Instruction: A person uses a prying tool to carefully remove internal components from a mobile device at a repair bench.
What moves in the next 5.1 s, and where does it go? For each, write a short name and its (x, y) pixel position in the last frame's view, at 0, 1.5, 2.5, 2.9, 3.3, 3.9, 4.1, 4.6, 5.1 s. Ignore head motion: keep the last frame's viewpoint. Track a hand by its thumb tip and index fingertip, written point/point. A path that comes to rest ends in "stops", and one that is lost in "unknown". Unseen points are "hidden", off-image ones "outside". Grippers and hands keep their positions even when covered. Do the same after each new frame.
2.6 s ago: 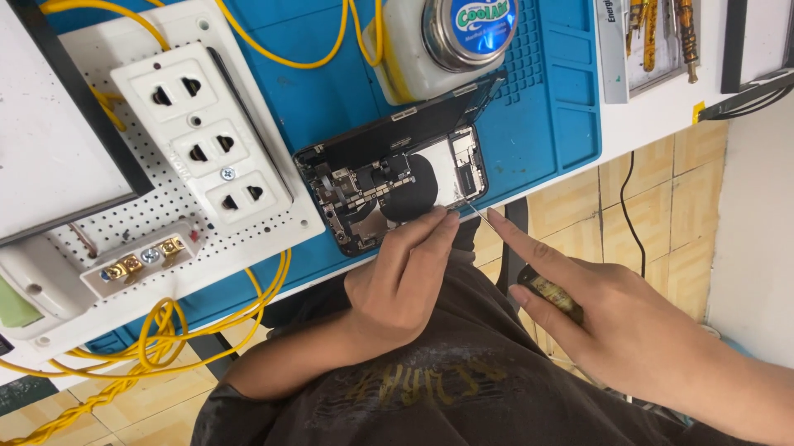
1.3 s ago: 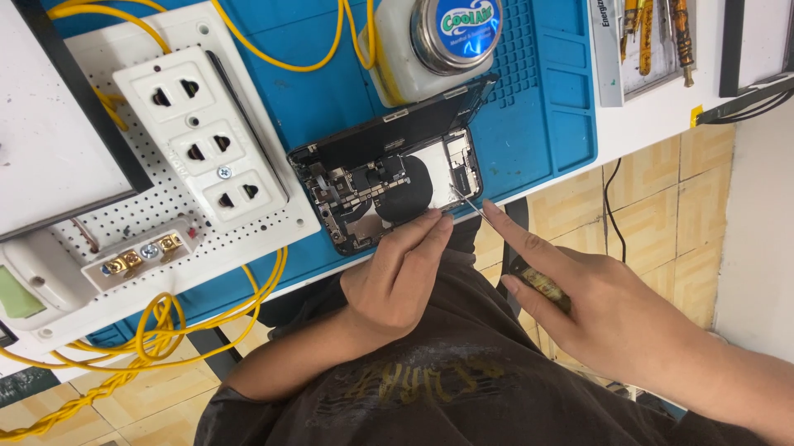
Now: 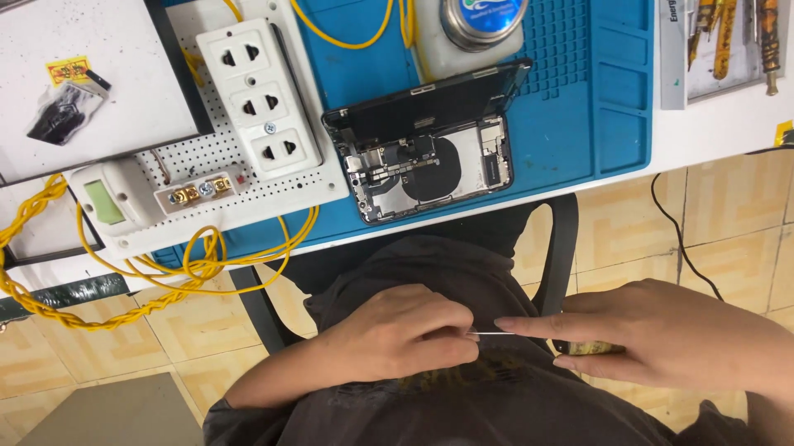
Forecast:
black smartphone: (424, 149) (424, 149) (424, 149) (431, 141) (431, 151) (438, 185) stops
prying tool with dark mottled handle: (573, 346) outside stops
left hand: (473, 342)/(462, 338) (341, 259)/(349, 263) (226, 316)/(215, 328) (300, 374)/(311, 332) (372, 112)/(365, 87) (391, 211)/(399, 185) (395, 229)/(404, 196) (388, 229)/(404, 180) (393, 211)/(418, 149)

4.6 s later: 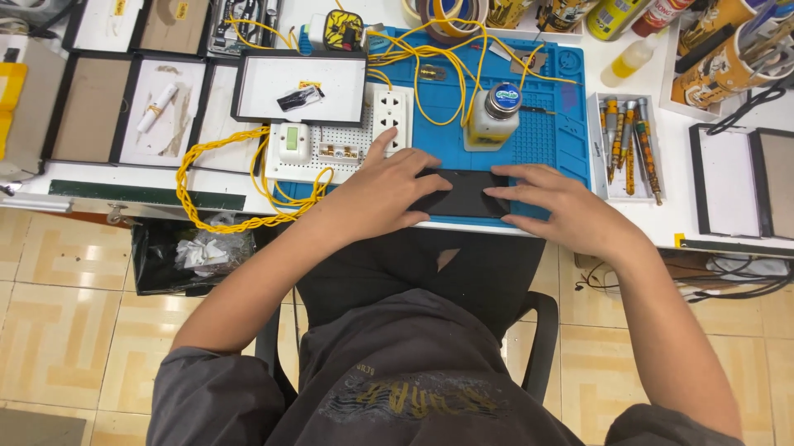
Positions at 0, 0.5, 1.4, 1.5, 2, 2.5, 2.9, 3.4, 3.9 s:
black smartphone: (462, 195) (460, 198) (456, 190) (441, 184) (167, 113) (71, 71) (92, 66) hidden hidden
rolled white paper with rubber band: (156, 109) (156, 109) (156, 109) (156, 109) (157, 98) (79, 107) (37, 113) (51, 120) outside
left hand: (423, 217)/(442, 188) (425, 220)/(454, 173) (330, 181)/(312, 123) (132, 131)/(104, 107) (149, 117)/(135, 119) (83, 129)/(69, 129) (44, 141)/(20, 134) (47, 154)/(36, 154) outside
right hand: (507, 220)/(486, 192) (479, 230)/(463, 176) (476, 230)/(487, 178) (461, 228)/(471, 168) (183, 163)/(186, 92) (64, 99)/(95, 82) (76, 95)/(106, 61) (57, 65)/(82, 47) (67, 107)/(63, 84)

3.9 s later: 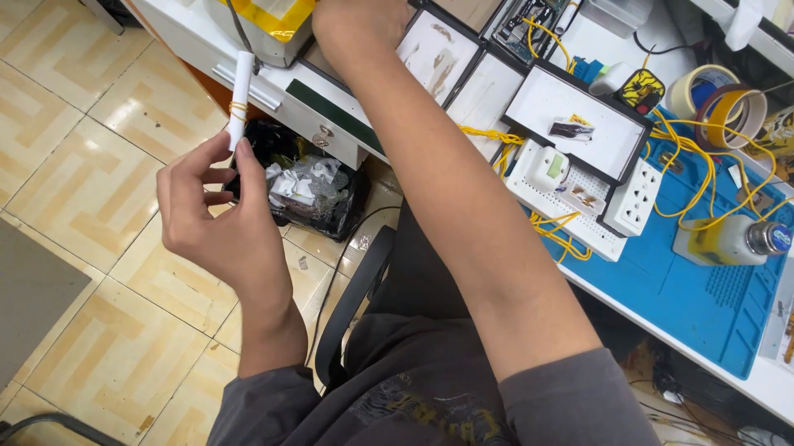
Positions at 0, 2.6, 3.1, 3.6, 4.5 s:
rolled white paper with rubber band: (239, 102) (379, 51) stops
left hand: (240, 145)/(229, 138) outside unknown
right hand: (335, 24)/(342, 1) (637, 431)/(628, 428) (615, 391)/(632, 382) (592, 385)/(614, 367) (600, 377)/(624, 364)

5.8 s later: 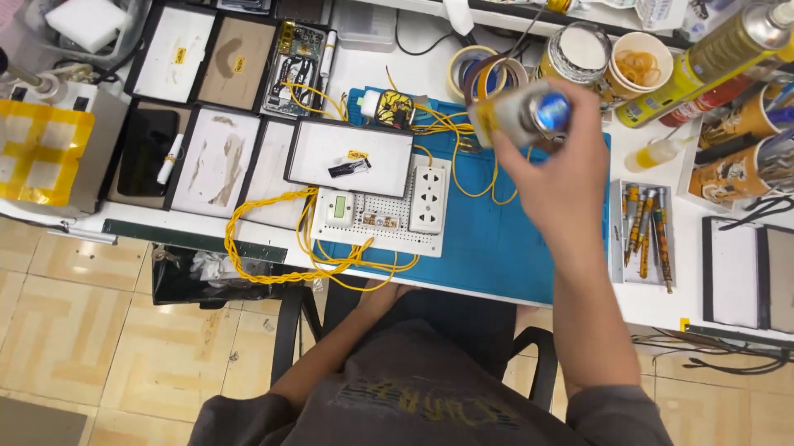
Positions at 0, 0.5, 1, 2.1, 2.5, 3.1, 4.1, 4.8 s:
solvent bottle with blue-labelled metal cap: (521, 116) (412, 58) (408, 55) (413, 62) stops
black-rimmed white tray with yellow label: (350, 159) (350, 159) (350, 159) (365, 145) (495, 258) (518, 245) (519, 241) (510, 239)
small black part in clear plastic bag: (350, 167) (350, 167) (350, 167) (354, 160) (448, 272) (481, 254) stops
left hand: (421, 285)/(415, 268) (422, 279)/(418, 252) (401, 339)/(401, 333) (307, 149)/(305, 148) (445, 254)/(436, 240) (474, 261)/(479, 239) (485, 278)/(477, 275) (480, 276)/(474, 269)
right hand: (495, 136)/(547, 85) (398, 72)/(421, 37) (399, 59)/(414, 29) (506, 268)/(492, 258) (586, 323)/(574, 289) (660, 269)/(679, 270) (656, 266)/(670, 266) (652, 262)/(670, 256)

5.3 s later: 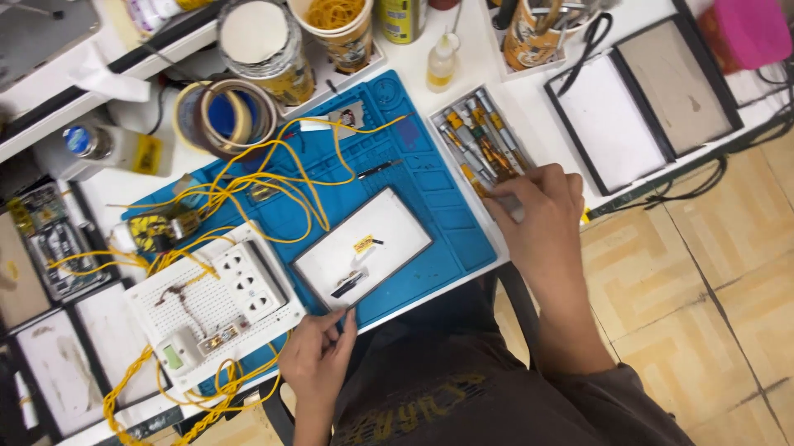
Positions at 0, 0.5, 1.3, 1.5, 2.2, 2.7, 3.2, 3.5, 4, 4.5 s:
black-rimmed white tray with yellow label: (362, 250) (346, 259) stops
small black part in clear plastic bag: (350, 282) (350, 282) (344, 281) (350, 279) (350, 273) (356, 267) (348, 275) (355, 274) (341, 276) (336, 275)
yellow-handled craft knife: hidden (483, 185) (450, 319) (443, 314) (399, 326) (402, 314) (394, 316) (386, 302) (393, 326) (393, 338)
left hand: (354, 313)/(344, 313) (340, 317)/(331, 336) (338, 329)/(319, 317) (335, 321)/(326, 294) (315, 311)/(319, 284) (357, 296)/(332, 278) (327, 315)/(327, 296) (337, 319)/(333, 302) (342, 310)/(321, 298) (338, 313)/(317, 299)
right hand: (490, 198)/(498, 184) (489, 197)/(496, 195) (483, 319)/(479, 299) (465, 307)/(464, 284) (372, 307)/(357, 293) (379, 300)/(373, 289) (380, 312)/(363, 291) (354, 297)/(349, 285) (376, 316)/(375, 290) (371, 328)/(365, 318)

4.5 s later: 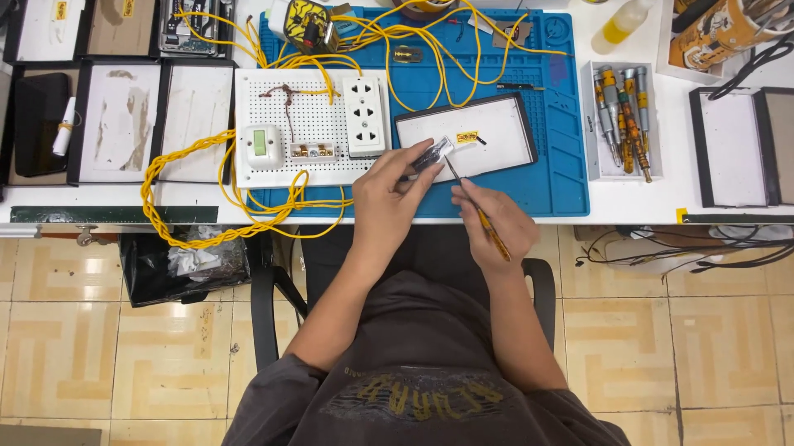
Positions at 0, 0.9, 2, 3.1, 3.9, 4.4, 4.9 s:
left hand: (437, 171)/(431, 143) (429, 169)/(428, 143) (424, 168)/(420, 144) (424, 168)/(419, 146) (416, 162)/(421, 137) stops
right hand: (464, 198)/(466, 183) (462, 190)/(457, 176) (456, 191)/(450, 178) (452, 193)/(448, 179) (462, 195)/(456, 179) (465, 188)/(460, 172) (462, 189)/(458, 172)

